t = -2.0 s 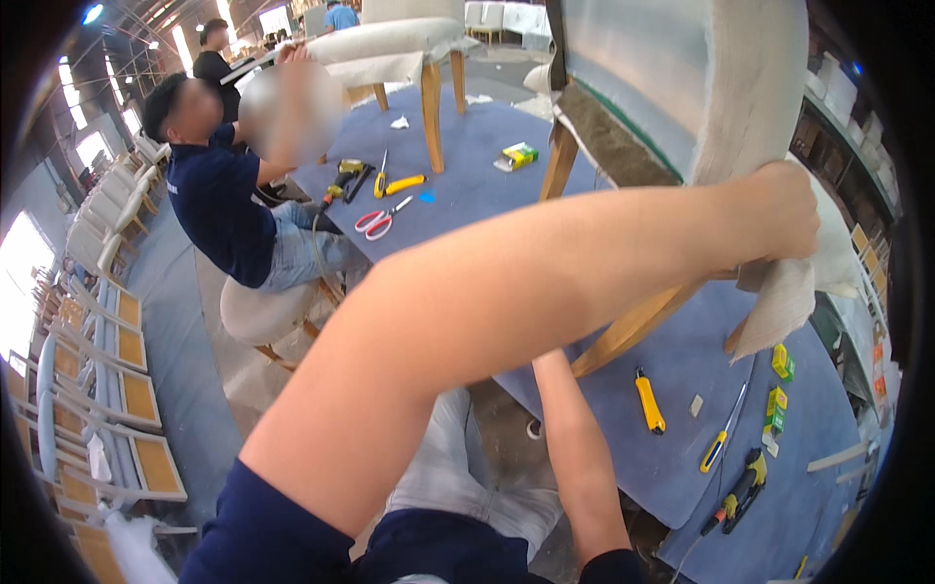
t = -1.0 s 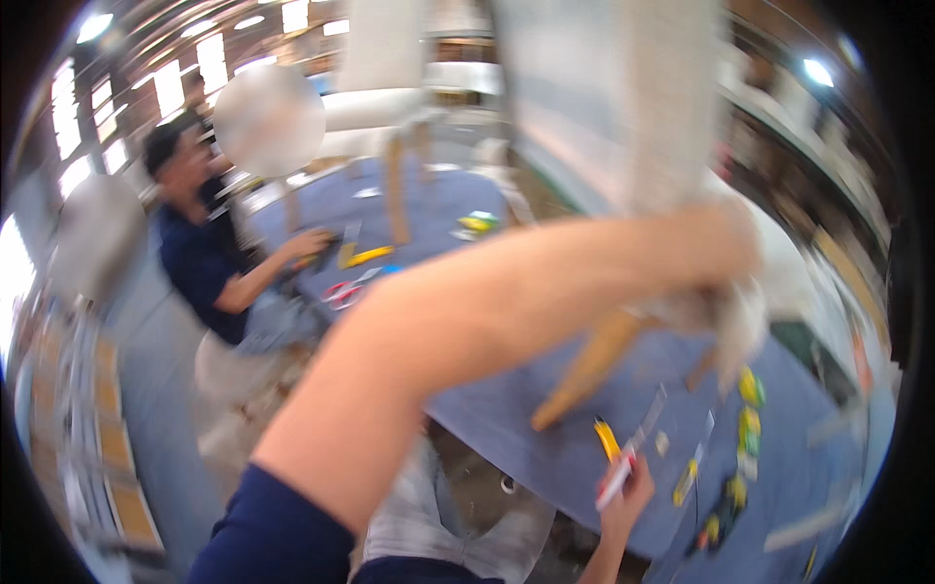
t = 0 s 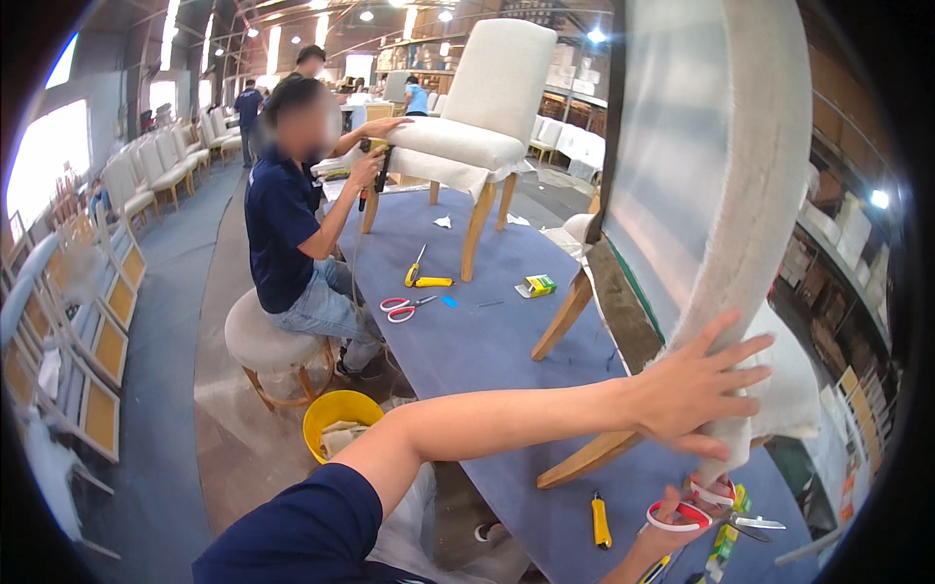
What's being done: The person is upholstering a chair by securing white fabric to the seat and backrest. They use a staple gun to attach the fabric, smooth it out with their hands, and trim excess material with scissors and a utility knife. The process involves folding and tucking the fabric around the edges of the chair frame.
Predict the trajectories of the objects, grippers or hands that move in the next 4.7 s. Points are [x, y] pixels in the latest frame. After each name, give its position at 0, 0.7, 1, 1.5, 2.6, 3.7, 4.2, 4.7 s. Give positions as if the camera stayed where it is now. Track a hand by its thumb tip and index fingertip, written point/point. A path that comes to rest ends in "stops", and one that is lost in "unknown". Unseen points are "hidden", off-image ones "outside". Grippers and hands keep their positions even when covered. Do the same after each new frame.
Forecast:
red and white scissors: [710, 515] [821, 442] [823, 309] [799, 299] [638, 475] [660, 458] [666, 449] [668, 426]
white woven seat fabric: [774, 387] [784, 390] [770, 352] [768, 349] [785, 422] [793, 392] [800, 388] [797, 384]
white foam padding sheet: hidden hidden [748, 419] [709, 428] [751, 418] [758, 408] [768, 400] [767, 410]
left hand: [719, 450]/[746, 400] [718, 450]/[727, 439] [743, 419]/[739, 436] [693, 445]/[695, 456] [751, 410]/[752, 393] [756, 398]/[757, 377] [767, 398]/[762, 374] [770, 409]/[763, 384]
right hand: [681, 486]/[712, 482] [800, 400]/[818, 385] [795, 292]/[802, 294] [785, 284]/[784, 288] [621, 473]/[633, 487] [647, 459]/[652, 480] [655, 449]/[656, 473] [657, 422]/[655, 448]

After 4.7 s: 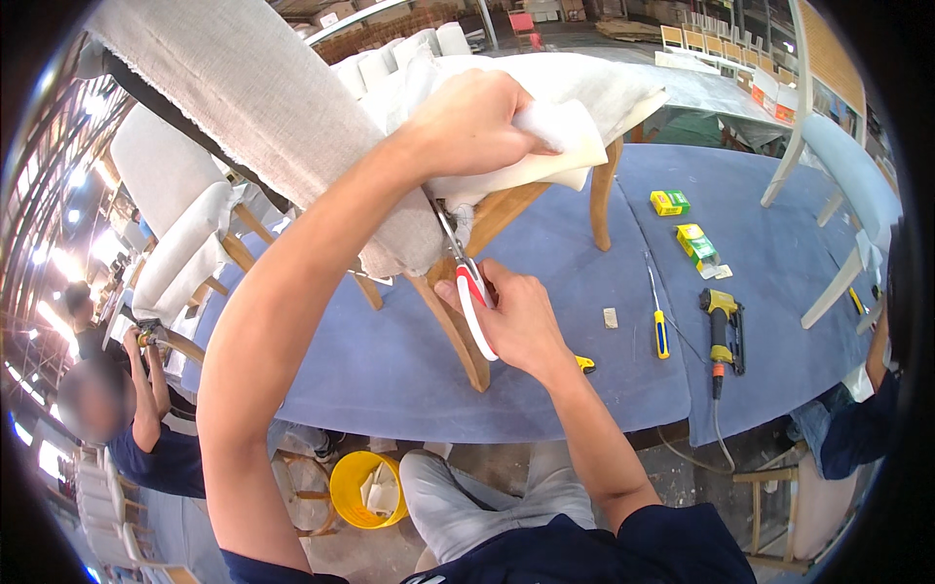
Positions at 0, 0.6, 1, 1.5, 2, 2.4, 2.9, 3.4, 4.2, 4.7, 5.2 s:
red and white scissors: [465, 274] [556, 392] [511, 387] [447, 383] [458, 350] [463, 332] [484, 319] [527, 330] [613, 343] stops
white woven seat fabric: [570, 88] [534, 100] [534, 100] [534, 100] [534, 100] [534, 100] [534, 100] [534, 100] [534, 100] [492, 105] [431, 135]
white foam padding sheet: [555, 146] [507, 216] [495, 216] [477, 229] [487, 222] [490, 230] [496, 228] [506, 217] [506, 217] [431, 222] [407, 258]
left hand: [545, 148]/[512, 136] [400, 271]/[466, 298] [472, 269]/[444, 281] [425, 272]/[406, 287] [435, 248]/[414, 271] [425, 228]/[404, 252] [430, 251]/[417, 277] [469, 345]/[458, 357] [323, 411]/[316, 393] [427, 302]/[419, 279] [306, 206]/[293, 186]
right hand: [442, 290]/[483, 299] [538, 403]/[549, 413] [488, 400]/[500, 408] [427, 393]/[427, 380] [432, 353]/[437, 360] [444, 333]/[433, 336] [462, 319]/[468, 336] [504, 333]/[527, 334] [413, 364]/[433, 298] [381, 119]/[394, 115] [469, 325]/[481, 339]

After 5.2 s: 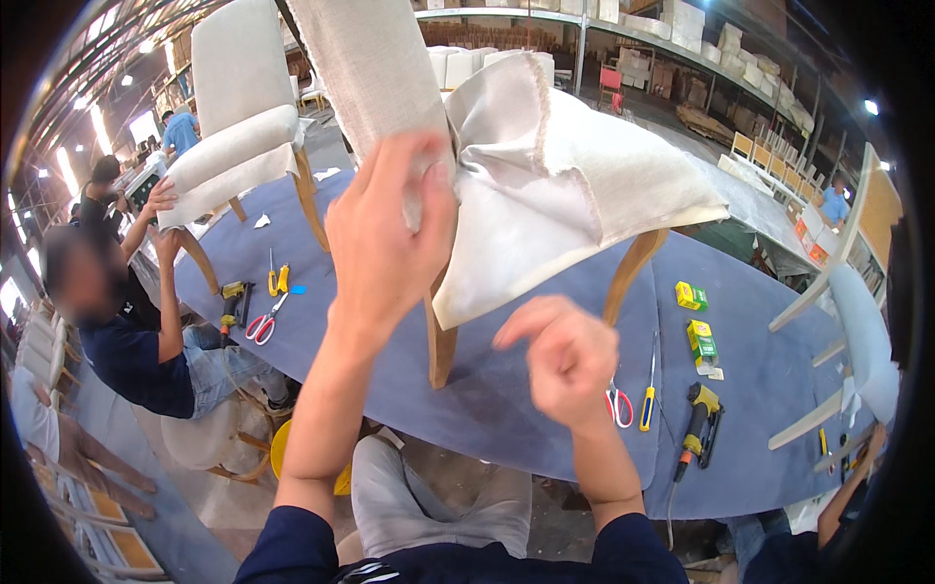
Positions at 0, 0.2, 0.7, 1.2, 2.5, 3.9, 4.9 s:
red and white scissors: [618, 403] [618, 403] [618, 403] [618, 403] [605, 402] [485, 341] [490, 336]
white woven seat fabric: [584, 161] [595, 156] [559, 164] [543, 179] [567, 193] [591, 214] [611, 197]
white foam padding sheet: [504, 255] [504, 255] [504, 255] [512, 308] hidden [570, 277] [580, 242]
left hand: [443, 162]/[438, 138] [486, 65]/[508, 30] [486, 250]/[475, 243] [436, 312]/[454, 306] [532, 291]/[545, 279] [528, 186]/[534, 183] [543, 171]/[541, 175]
right hand: [534, 334]/[546, 349] [597, 246]/[617, 272] [588, 184]/[593, 175] [589, 186]/[571, 155] [600, 427]/[602, 419] [471, 349]/[493, 360] [473, 342]/[502, 358]

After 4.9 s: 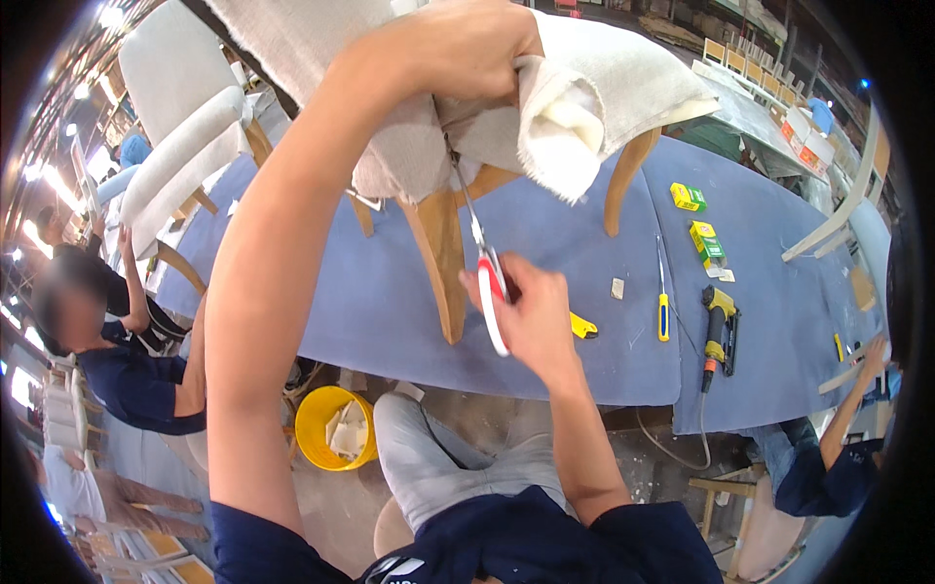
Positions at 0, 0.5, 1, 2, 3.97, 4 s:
red and white scissors: [484, 263] [492, 267] [483, 240] [478, 236] [487, 280] [501, 304]
white woven seat fabric: [592, 88] [586, 89] [584, 90] [597, 92] [600, 95] [576, 99]
white foam padding sheet: [567, 139] [574, 143] [583, 132] [587, 128] hidden hidden
left hand: [507, 70]/[507, 76] [508, 64]/[512, 69] [505, 58]/[509, 61] [500, 62]/[503, 69] [538, 32]/[523, 42] outside/[525, 28]
right hand: [467, 274]/[503, 286] [476, 268]/[510, 279] [468, 258]/[503, 274] [459, 248]/[495, 272] [475, 300]/[501, 296] [486, 313]/[509, 307]

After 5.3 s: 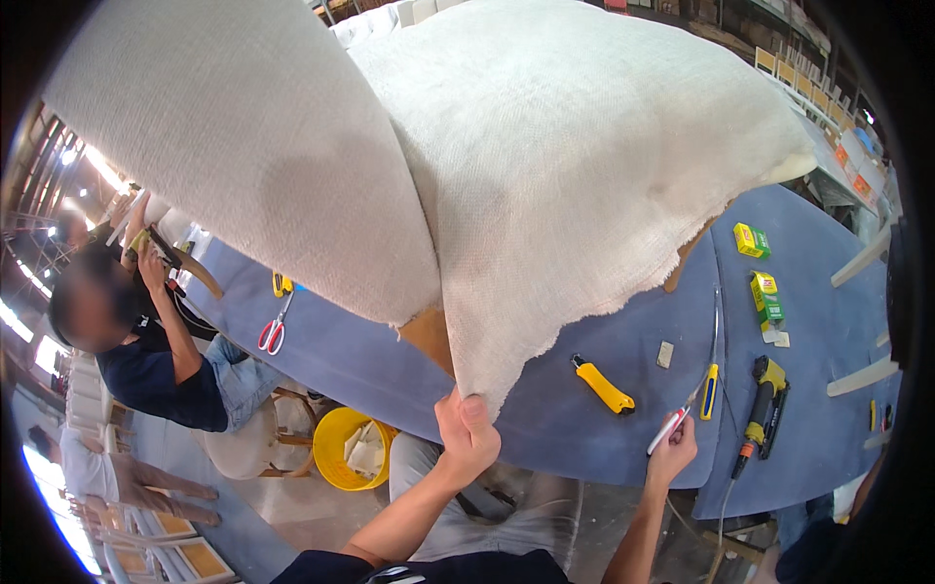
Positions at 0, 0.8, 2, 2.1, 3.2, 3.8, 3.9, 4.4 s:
red and white scissors: [678, 418] [687, 358] [687, 358] [687, 358] [687, 358] [655, 381] [664, 387] [636, 540]
white woven seat fabric: [562, 168] [571, 189] [547, 118] [517, 145] [580, 182] [674, 244] [674, 244] [678, 268]
left hand: [472, 403]/[484, 378] [475, 397]/[512, 387] [466, 391]/[474, 395] [466, 391]/[476, 393] [419, 390]/[439, 383] [505, 416]/[486, 360] [492, 427]/[527, 402] [604, 420]/[647, 397]
right hand: [672, 416]/[673, 419] [415, 135]/[416, 137] [602, 146]/[543, 183] [717, 112]/[637, 162] [574, 455]/[572, 441] [658, 390]/[675, 386] [662, 392]/[671, 392] [621, 537]/[629, 512]

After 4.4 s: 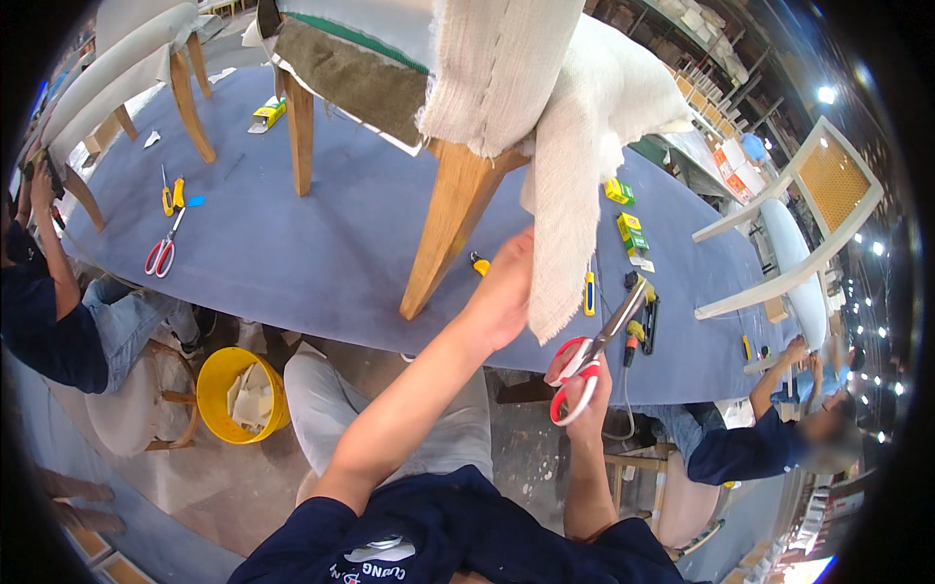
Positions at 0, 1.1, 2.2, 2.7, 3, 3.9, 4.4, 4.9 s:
red and white scissors: [592, 355] [650, 330] [630, 327] [517, 398] [514, 372] [529, 305] [539, 268] [551, 255]
white woven seat fabric: [592, 131] [590, 152] [589, 169] [585, 162] [585, 160] [588, 149] [596, 130] [597, 123]
left hand: [549, 232]/[572, 226] [521, 223]/[549, 236] [448, 217]/[538, 199] [508, 237]/[532, 237] [510, 242]/[534, 230] [518, 258]/[536, 263] [523, 265]/[540, 257] [557, 268]/[569, 254]
right hand: [569, 372]/[565, 355] [591, 313]/[613, 289] [579, 333]/[595, 315] [481, 414]/[523, 372] [478, 381]/[527, 344] [503, 325]/[532, 307] [522, 291]/[538, 277] [559, 262]/[582, 255]

